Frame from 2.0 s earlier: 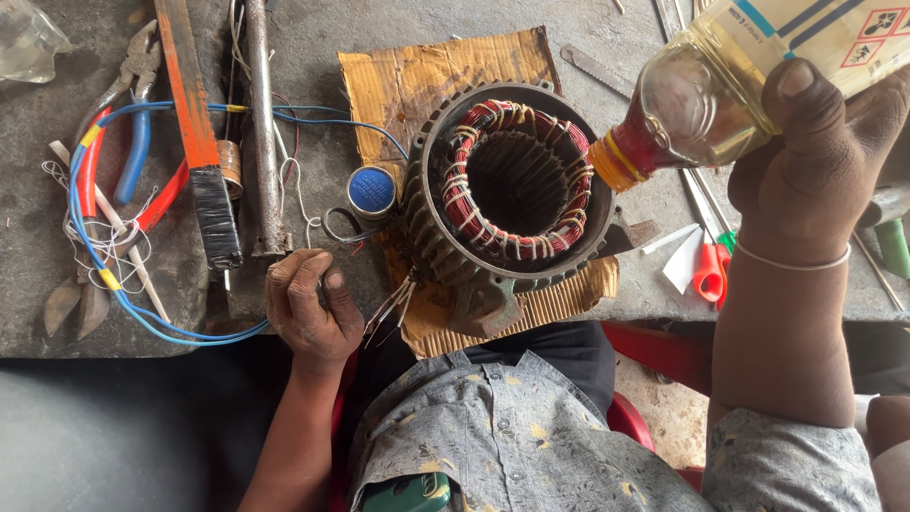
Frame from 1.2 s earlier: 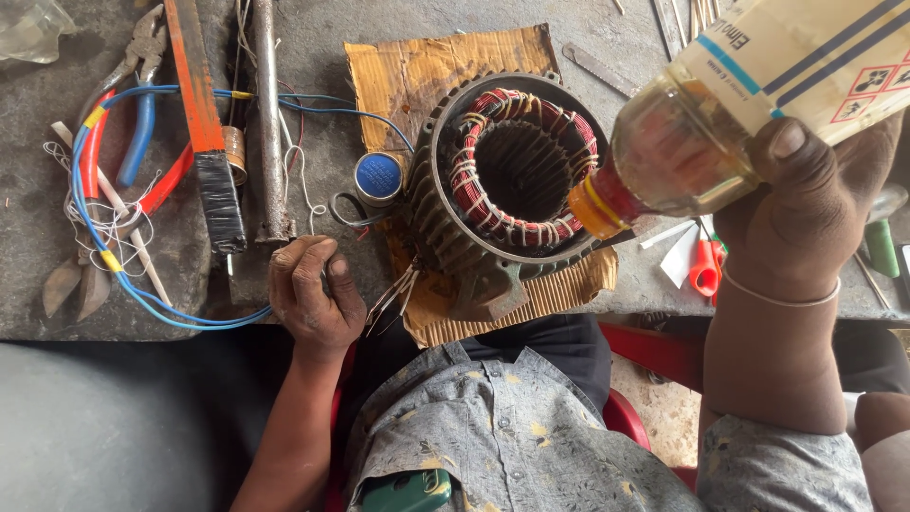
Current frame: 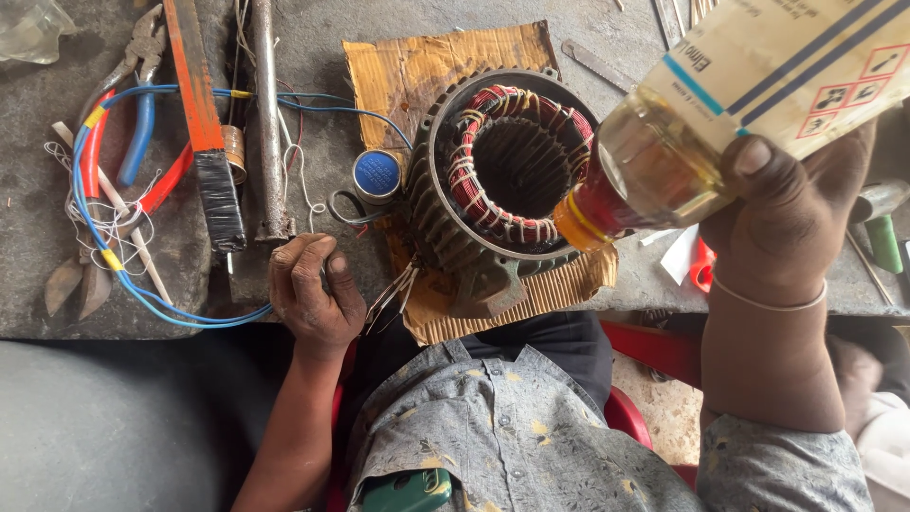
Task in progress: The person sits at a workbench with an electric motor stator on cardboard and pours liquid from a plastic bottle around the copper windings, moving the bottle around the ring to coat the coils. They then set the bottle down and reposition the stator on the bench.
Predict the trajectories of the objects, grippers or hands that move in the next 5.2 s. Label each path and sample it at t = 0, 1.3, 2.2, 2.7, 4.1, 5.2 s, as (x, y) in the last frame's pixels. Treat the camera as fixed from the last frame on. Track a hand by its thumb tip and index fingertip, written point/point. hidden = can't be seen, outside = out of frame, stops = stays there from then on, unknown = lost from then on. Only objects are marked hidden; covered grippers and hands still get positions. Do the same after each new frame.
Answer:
clear plastic bottle with yellow cap: (732, 100) (751, 103) (713, 99) (706, 87) (698, 99) (706, 100)
right hand: (752, 156)/(801, 64) (772, 159)/(806, 49) (741, 153)/(784, 40) (742, 143)/(788, 39) (723, 156)/(767, 42) (731, 157)/(781, 45)

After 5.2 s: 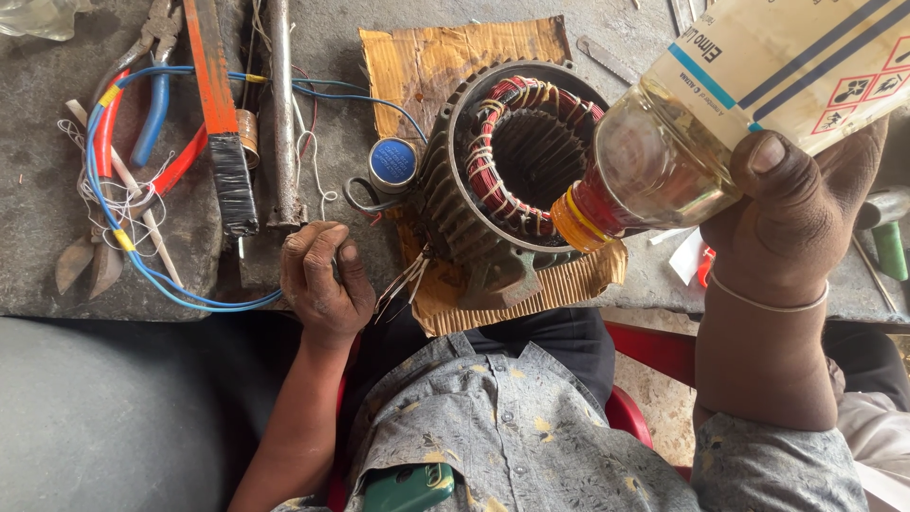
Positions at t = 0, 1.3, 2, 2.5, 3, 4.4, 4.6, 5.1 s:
clear plastic bottle with yellow cap: (737, 97) (748, 99) (755, 110) (696, 93) (701, 116) (688, 76) stops
right hand: (762, 154)/(815, 43) (771, 154)/(821, 52) (762, 164)/(785, 115) (637, 208)/(710, 107) (671, 195)/(691, 106) (713, 130)/(743, 36) (717, 126)/(748, 29) (723, 126)/(751, 32)

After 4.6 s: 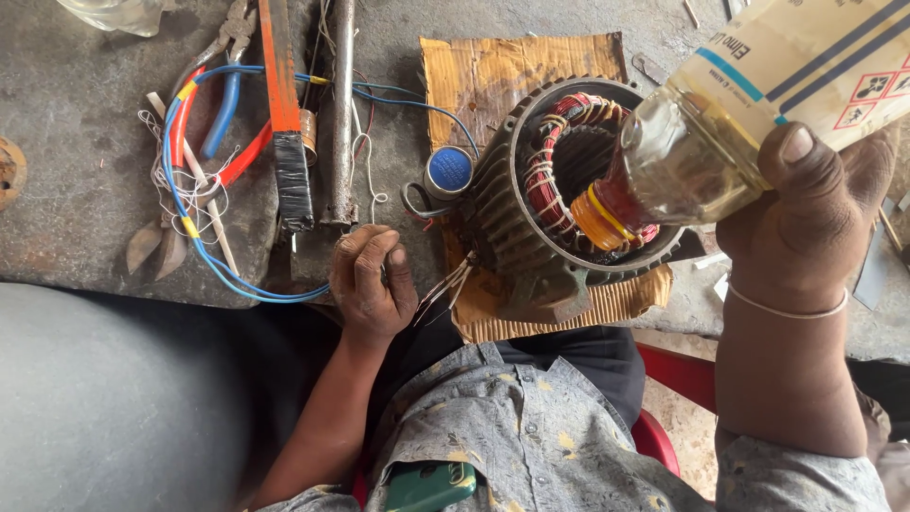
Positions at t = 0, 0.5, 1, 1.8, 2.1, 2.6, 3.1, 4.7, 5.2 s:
clear plastic bottle with yellow cap: (754, 100) (758, 100) (757, 92) (753, 89) (735, 85) (728, 93) (729, 101) (591, 110) hidden
right hand: (786, 158)/(823, 62) (792, 158)/(825, 66) (792, 148)/(827, 59) (792, 141)/(833, 46) (783, 144)/(818, 42) (762, 161)/(806, 41) (764, 162)/(804, 48) (554, 153)/(643, 35) unknown

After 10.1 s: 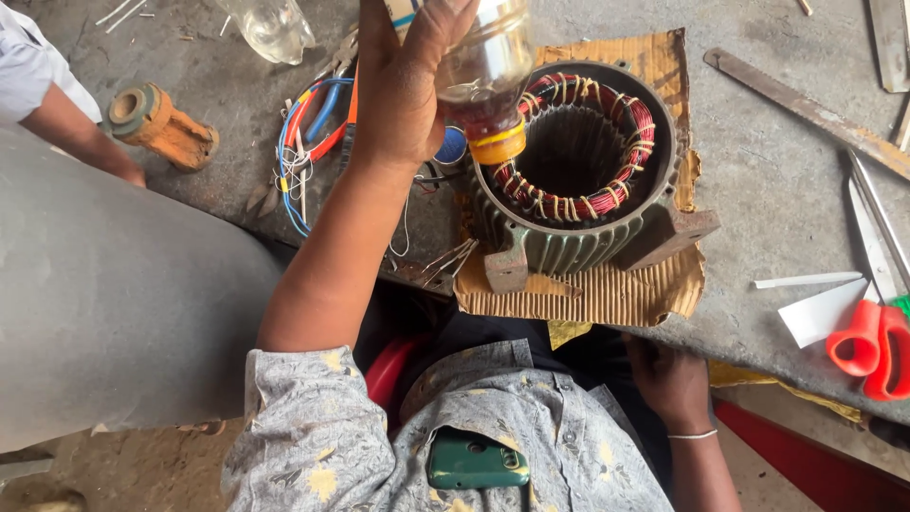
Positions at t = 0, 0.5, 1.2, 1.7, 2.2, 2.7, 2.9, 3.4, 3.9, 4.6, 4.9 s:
clear plastic bottle with yellow cap: (478, 34) (478, 16) (487, 16) (487, 14) (495, 19) (494, 19) (492, 19) (488, 16) (494, 18) stops
left hand: (441, 15)/outside outside outside outside (464, 8)/outside (467, 11)/outside (465, 11)/outside outside outside (467, 3)/outside (465, 3)/outside

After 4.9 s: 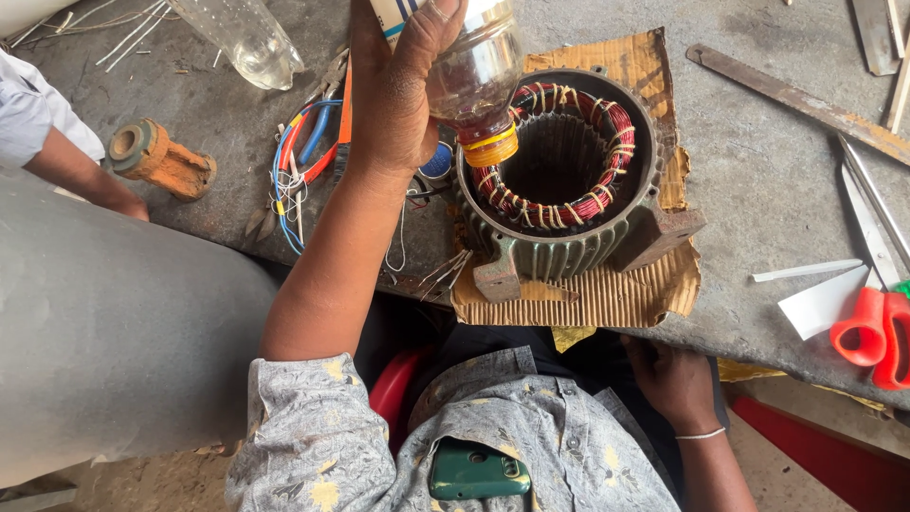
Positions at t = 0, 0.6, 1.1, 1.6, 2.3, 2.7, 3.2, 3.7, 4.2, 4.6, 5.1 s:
left hand: (433, 20)/outside (422, 6)/outside outside (422, 2)/outside (423, 15)/outside (435, 17)/outside (432, 24)/outside (427, 19)/outside (431, 13)/outside (438, 5)/outside (438, 3)/outside

